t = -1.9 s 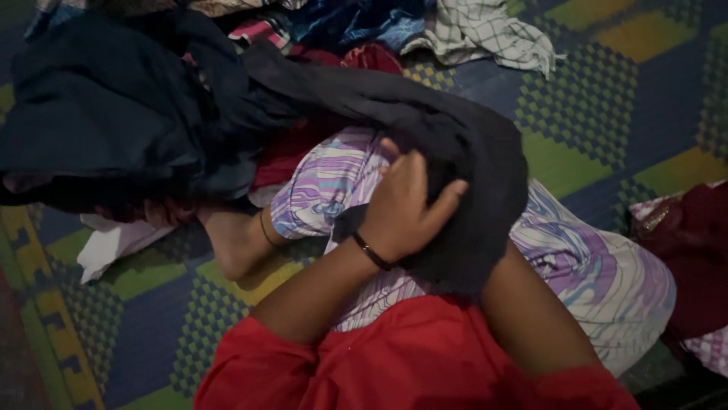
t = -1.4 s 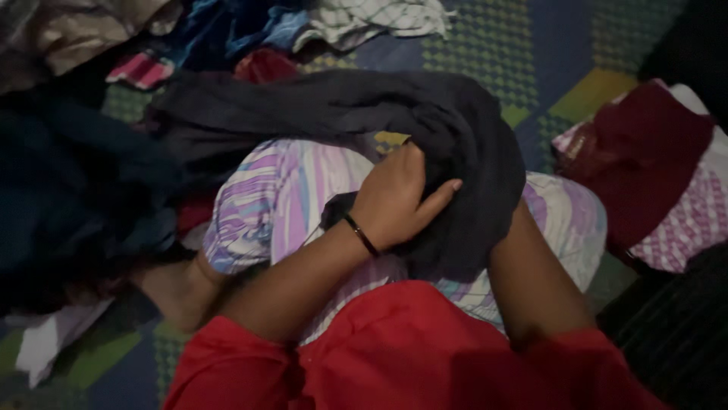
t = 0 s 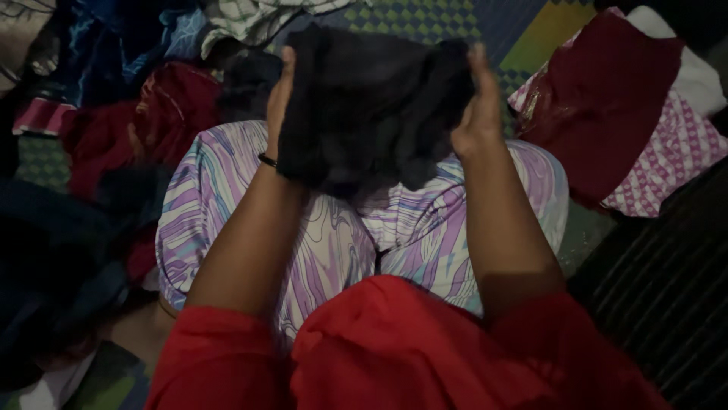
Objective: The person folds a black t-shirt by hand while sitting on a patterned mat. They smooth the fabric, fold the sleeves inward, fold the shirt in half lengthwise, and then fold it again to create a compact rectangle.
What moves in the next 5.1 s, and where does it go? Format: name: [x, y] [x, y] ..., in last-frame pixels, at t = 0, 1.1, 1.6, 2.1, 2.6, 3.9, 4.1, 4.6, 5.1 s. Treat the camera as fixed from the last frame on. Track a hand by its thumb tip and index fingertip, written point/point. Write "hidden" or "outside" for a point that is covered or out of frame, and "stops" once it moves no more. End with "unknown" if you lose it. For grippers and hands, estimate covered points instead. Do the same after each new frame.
black t-shirt: [370, 108] [388, 51] [402, 53] outside [394, 1] [393, 23] [391, 14] [383, 1] outside
left hand: [283, 56]/[329, 62] [299, 94]/outside [277, 37]/outside outside outside [393, 81]/[394, 68] [357, 20]/[352, 8] [409, 101]/[411, 60] [385, 44]/[384, 30]
right hand: [468, 70]/[460, 64] [426, 129]/[461, 74] [590, 13]/outside outside outside [443, 49]/[437, 22] [430, 56]/[432, 25] [428, 54]/[428, 26] [411, 64]/[423, 28]

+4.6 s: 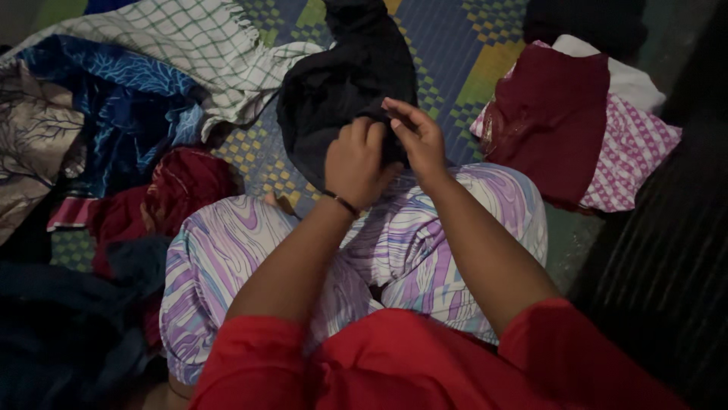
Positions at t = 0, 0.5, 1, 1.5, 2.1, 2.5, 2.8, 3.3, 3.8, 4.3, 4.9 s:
black t-shirt: [347, 91] [355, 88] [359, 118] [359, 113] [362, 129] [361, 127] [355, 110] [348, 108] [371, 124] [362, 129] [361, 185]
left hand: [387, 163]/[380, 131] [356, 122]/[353, 112] [332, 106]/[328, 102] [379, 148]/[374, 120] [333, 107]/[336, 109] [349, 116]/[342, 98] [400, 179]/[378, 125] [368, 141]/[367, 125] [359, 126]/[349, 111] [402, 183]/[398, 145] [427, 236]/[430, 226]
right hand: [394, 122]/[389, 101] [381, 134]/[384, 104] [398, 116]/[397, 115] [405, 111]/[407, 104] [381, 138]/[399, 111] [388, 127]/[399, 110] [410, 115]/[421, 91] [374, 152]/[399, 86] [443, 139]/[455, 105] [461, 145]/[454, 152] [429, 156]/[443, 124]

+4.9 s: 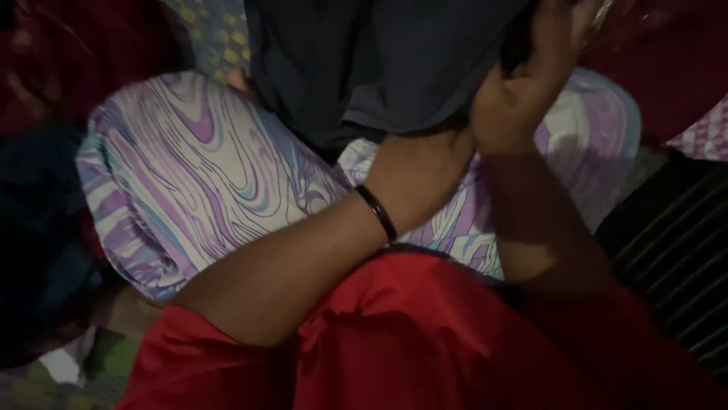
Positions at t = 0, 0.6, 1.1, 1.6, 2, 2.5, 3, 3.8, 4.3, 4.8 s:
black t-shirt: [381, 63] [455, 97] [486, 97] [459, 125] [443, 102] [466, 88] [478, 145] [470, 162] [571, 112] [535, 151]
left hand: [459, 154]/[465, 140] [417, 106]/[413, 55] [451, 159]/[453, 119] [519, 264]/[549, 247] [498, 265]/[509, 243] [483, 257]/[456, 201] [487, 172]/[479, 167] [386, 12]/outside [382, 127]/[403, 114] [455, 97]/[444, 24]
right hand: [497, 29]/outside [516, 88]/[561, 54] [432, 217]/[433, 194] [433, 233]/[433, 210] [445, 242]/[446, 215] [490, 244]/[501, 203] [489, 198]/[510, 134] [501, 159]/[542, 77] [642, 77]/outside outside

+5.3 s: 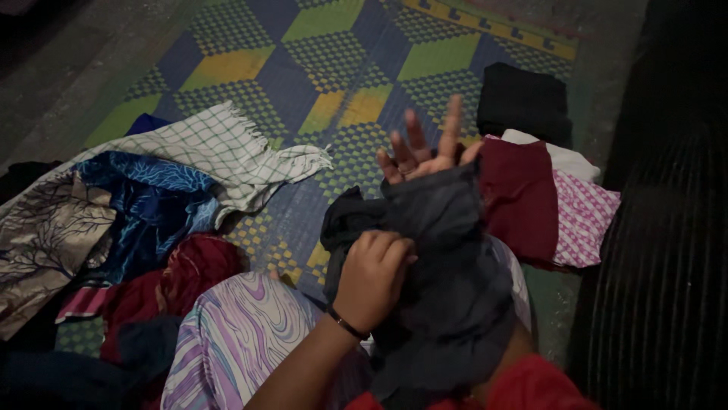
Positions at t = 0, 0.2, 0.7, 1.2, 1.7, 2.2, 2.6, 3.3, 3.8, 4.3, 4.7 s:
black t-shirt: [430, 273] [413, 235] [402, 224] [355, 218] [370, 201] [365, 219] [355, 215] [370, 191] [379, 161] [385, 166] [383, 177]
left hand: [412, 259]/[412, 243] [461, 322]/[446, 274] [387, 215]/[394, 185] [296, 173]/[303, 165] [297, 182]/[279, 174] [362, 199]/[352, 178] [315, 184]/[321, 187] [376, 201]/[345, 168] [316, 196]/[314, 171] [293, 191]/[293, 170] [318, 178]/[330, 173]
right hand: [474, 145]/[453, 109] [451, 118]/[425, 133] [385, 138]/[370, 159] [391, 219]/[372, 203] [450, 129]/[457, 100] [369, 204]/[362, 172] [372, 217]/[368, 189] [383, 166]/[389, 151] [430, 104]/[435, 58] [500, 97]/[556, 68] [453, 125]/[487, 91]

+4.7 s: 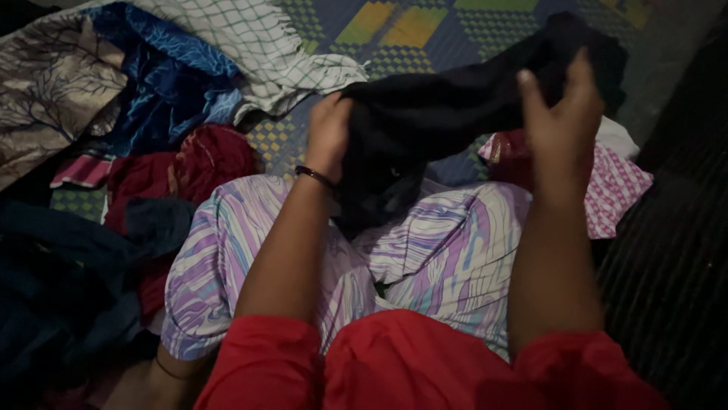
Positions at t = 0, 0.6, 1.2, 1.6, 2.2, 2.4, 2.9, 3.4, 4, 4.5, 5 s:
black t-shirt: [427, 120] [383, 144] [421, 143] [395, 143] [420, 135] [417, 136] [380, 143] [403, 151] [415, 132] [427, 139] [444, 127]
left hand: [351, 103]/[365, 101] [429, 145]/[422, 117] [369, 132]/[360, 131] [267, 104]/[275, 97] [413, 157]/[413, 125] [382, 127]/[384, 110] [319, 100]/[332, 92] [385, 165]/[371, 109] [295, 101]/[302, 92] [367, 131]/[339, 99] [389, 155]/[395, 134]
right hand: [528, 77]/[579, 46] [407, 153]/[409, 140] [482, 109]/[459, 110] [512, 103]/[496, 94] [463, 118]/[476, 122] [458, 137]/[459, 117] [388, 191]/[397, 167] [445, 123]/[444, 107] [569, 97]/[560, 69] [489, 129]/[507, 94] [537, 106]/[542, 83]

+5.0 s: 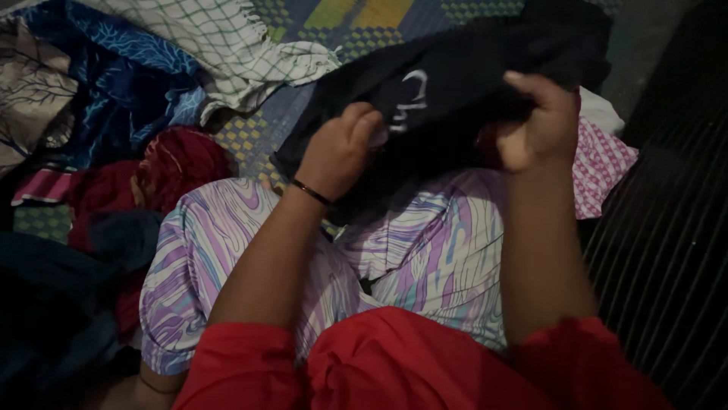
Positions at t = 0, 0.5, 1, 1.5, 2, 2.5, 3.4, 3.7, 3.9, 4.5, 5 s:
black t-shirt: [427, 108] [418, 110] [405, 117] [403, 125] [383, 134] [365, 155] [358, 147] [359, 139] [355, 138] [359, 148] [346, 147]
left hand: [372, 141]/[376, 118] [274, 94]/[265, 81] [417, 152]/[424, 126] [449, 197]/[458, 161] [413, 175]/[414, 156] [393, 162]/[404, 140] [384, 156]/[386, 137] [388, 162]/[389, 143] [376, 148]/[377, 128] [350, 133]/[347, 107] [347, 138]/[340, 107]
right hand: [522, 82]/[527, 57] [519, 113]/[506, 68] [473, 125]/[462, 93] [463, 148]/[479, 93] [410, 195]/[408, 168] [351, 234]/[354, 197] [431, 147]/[439, 123] [351, 199]/[381, 152] [369, 196]/[367, 174] [351, 224]/[335, 211] [332, 239]/[316, 232]

